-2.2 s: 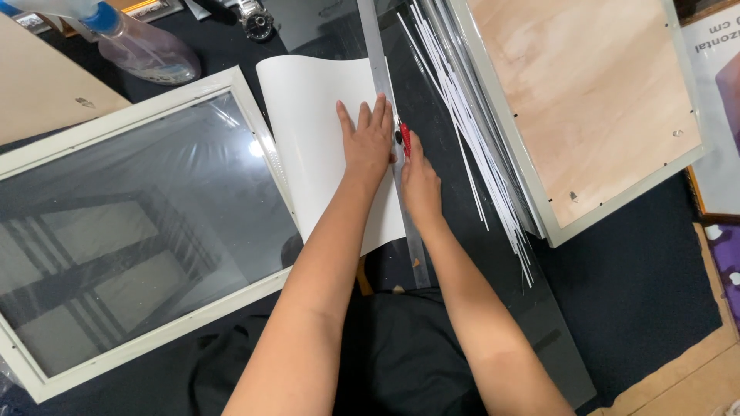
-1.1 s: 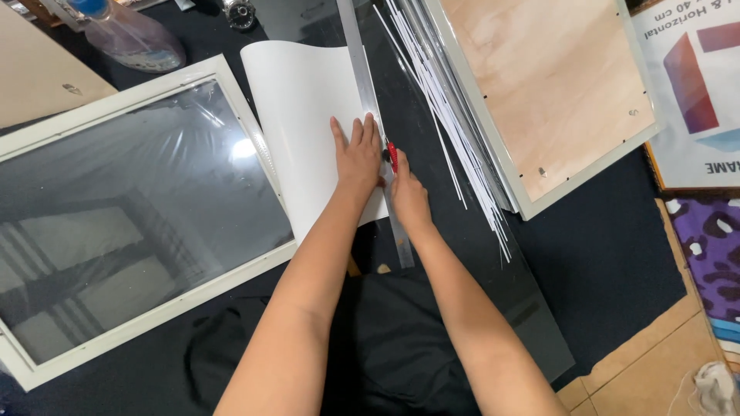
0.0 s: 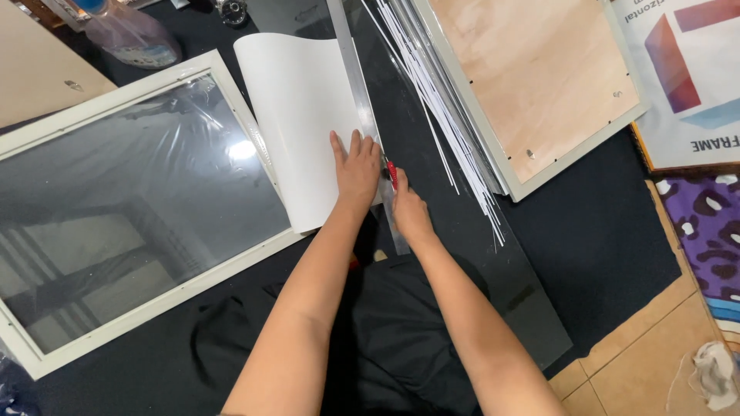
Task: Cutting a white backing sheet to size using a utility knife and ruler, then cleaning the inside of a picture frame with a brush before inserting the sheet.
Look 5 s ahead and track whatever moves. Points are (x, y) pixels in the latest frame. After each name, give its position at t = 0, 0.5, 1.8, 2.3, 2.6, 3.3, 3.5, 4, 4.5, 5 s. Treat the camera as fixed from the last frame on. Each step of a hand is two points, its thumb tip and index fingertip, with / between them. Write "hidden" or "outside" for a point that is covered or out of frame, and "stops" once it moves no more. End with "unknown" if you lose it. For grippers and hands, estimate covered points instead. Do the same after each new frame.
red utility knife: (393, 177) (392, 174) (404, 189) (391, 148) (390, 149) (398, 188) (399, 196) (402, 207) (404, 213) (408, 216)
long metal ruler: (364, 110) (365, 113) (365, 117) (358, 104) (356, 103) (362, 109) (365, 112) (366, 117) (365, 122) (368, 125)
left hand: (373, 160)/(374, 151) (367, 167)/(372, 142) (378, 193)/(371, 144) (372, 170)/(373, 141) (370, 165)/(374, 142) (368, 166)/(373, 142) (377, 187)/(373, 144) (380, 195)/(373, 145) stops
right hand: (400, 193)/(399, 172) (399, 189)/(398, 168) (408, 205)/(409, 188) (392, 159)/(392, 143) (393, 161)/(393, 144) (403, 202)/(406, 191) (403, 212)/(406, 201) (407, 224)/(412, 215) (411, 229)/(415, 220) (414, 234)/(420, 224)

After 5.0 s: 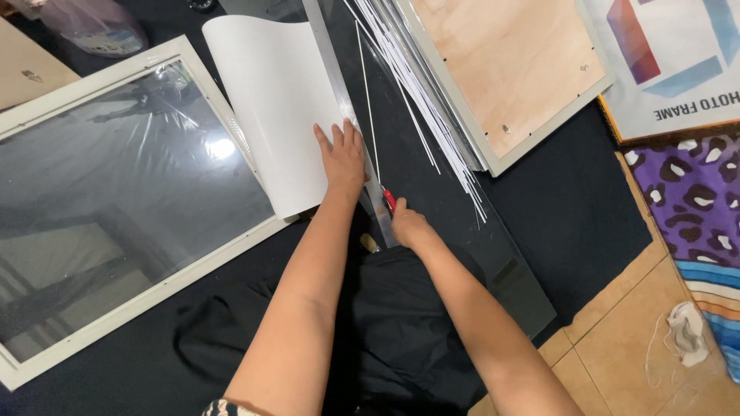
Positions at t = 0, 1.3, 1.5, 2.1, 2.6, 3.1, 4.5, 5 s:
white backing sheet: (282, 111) (286, 106) (287, 110) (293, 110) (301, 105) (320, 136) (132, 160) (89, 199)
red utility knife: (391, 202) (424, 148) stops
long metal ruler: (343, 102) (348, 88) (355, 87) stops
thin white paper strip: (368, 102) (373, 83) stops
left hand: (363, 181)/(354, 132) (358, 176)/(352, 119) (359, 175)/(350, 125) (364, 182)/(353, 124) (327, 145)/(287, 106) (239, 151)/(291, 145) outside outside
right hand: (397, 219)/(403, 209) (399, 174)/(407, 170) (371, 168)/(378, 161) (366, 161)/(376, 163) (375, 149)/(376, 146) (383, 191)/(393, 181) (325, 165)/(332, 156) (261, 167)/(270, 158)

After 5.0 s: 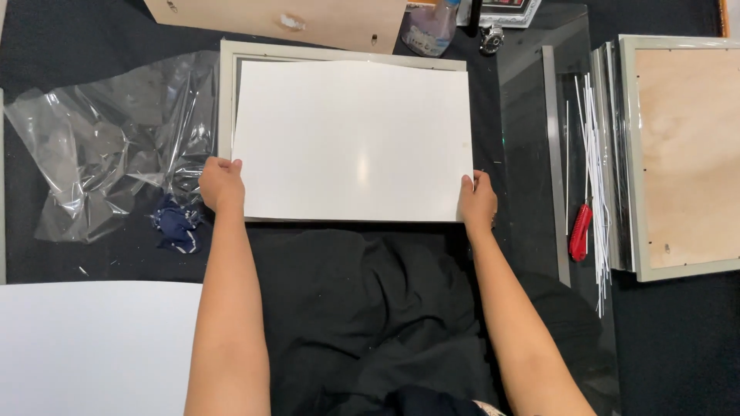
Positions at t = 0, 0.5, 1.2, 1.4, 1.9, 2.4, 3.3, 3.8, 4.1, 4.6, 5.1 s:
white backing sheet: (353, 141) (345, 140) (343, 135) (347, 136) (348, 137) (346, 135) (345, 130) stops
left hand: (237, 163)/(229, 169) (233, 167)/(230, 163) (235, 169)/(232, 156) (236, 182)/(228, 167) (248, 200)/(227, 178) (253, 200)/(232, 177) (257, 211)/(234, 188) (258, 211)/(241, 190) (276, 207)/(269, 180) (287, 206)/(283, 191) (252, 205)/(241, 191)
right hand: (467, 178)/(472, 175) (451, 172)/(460, 165) (453, 179)/(460, 167) (457, 195)/(465, 182) (449, 199)/(461, 182) (446, 195)/(454, 179) (433, 208)/(446, 187) (433, 208)/(442, 190) (406, 206)/(405, 195) (404, 205)/(412, 204) (411, 213)/(414, 207)

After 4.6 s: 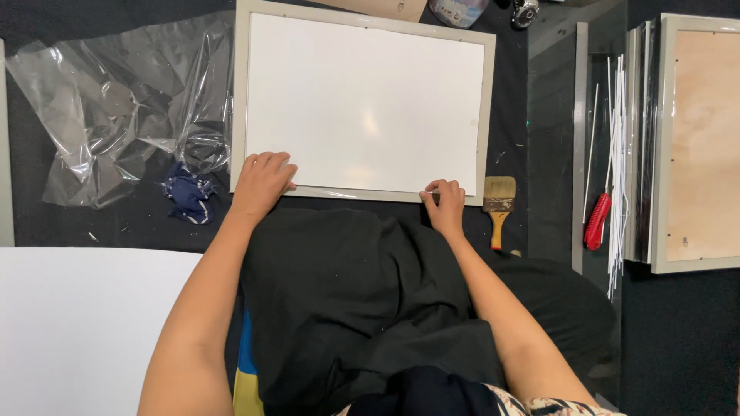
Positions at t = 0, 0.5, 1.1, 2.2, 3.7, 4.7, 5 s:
white backing sheet: (364, 105) (369, 104) (364, 104) (369, 104) (366, 116) (370, 120) (369, 124)
left hand: (295, 185)/(293, 168) (258, 181)/(248, 166) (255, 175)/(240, 164) (248, 166)/(240, 153) (261, 138)/(243, 115) (260, 157)/(241, 117) (262, 156)/(241, 120)
right hand: (419, 192)/(428, 192) (427, 202)/(431, 196) (472, 191)/(481, 188) (476, 190)/(477, 183) (464, 150)/(480, 130) (474, 153)/(486, 133) (473, 153)/(486, 135)

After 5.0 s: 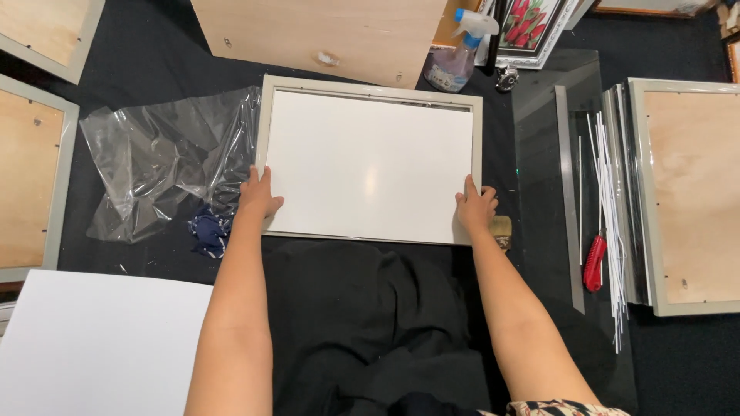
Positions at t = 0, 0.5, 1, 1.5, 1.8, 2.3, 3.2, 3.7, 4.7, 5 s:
white backing sheet: (369, 169) (362, 177) (366, 187) (365, 189) (362, 187) (370, 172) (370, 167) (370, 167) (367, 162) (368, 162)
left hand: (281, 197)/(265, 169) (273, 204)/(249, 181) (335, 143)/(299, 130) (357, 123)/(312, 109) (313, 177)/(282, 169) (283, 206)/(263, 186) (290, 194)/(279, 172) (271, 192)/(269, 173) (273, 229)/(260, 204) (280, 228)/(264, 211)
right hand: (459, 190)/(470, 176) (460, 196)/(470, 185) (464, 213)/(472, 202) (445, 202)/(454, 195) (458, 218)/(463, 211) (469, 201)/(476, 186) (465, 191)/(469, 175) (466, 198)/(473, 180) (419, 231)/(416, 225) (420, 232)/(417, 228)

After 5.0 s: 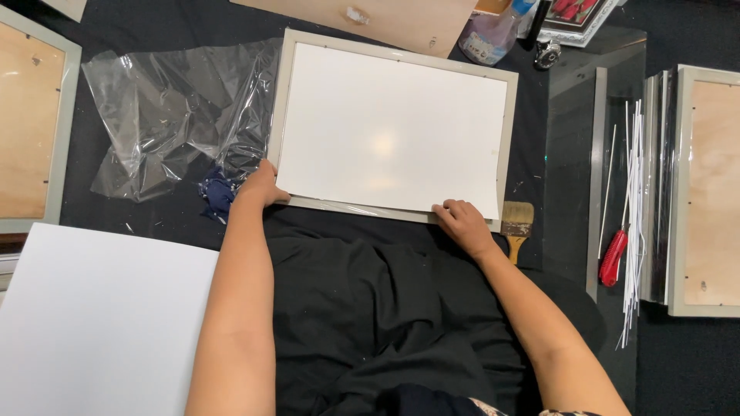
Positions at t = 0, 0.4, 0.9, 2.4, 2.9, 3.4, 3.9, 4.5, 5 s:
left hand: (289, 196)/(272, 176) (282, 177)/(274, 170) (288, 170)/(277, 147) (286, 152)/(280, 149) (284, 152)/(277, 143) (285, 147)/(282, 132) (283, 151)/(283, 132) (287, 150)/(283, 137) (285, 160)/(268, 149)
right hand: (440, 214)/(437, 209) (453, 200)/(453, 192) (486, 183)/(494, 168) (491, 195)/(497, 197) (509, 193)/(514, 187) (506, 188)/(510, 180) (502, 185)/(504, 174) (490, 190)/(501, 177) (487, 193)/(501, 180)

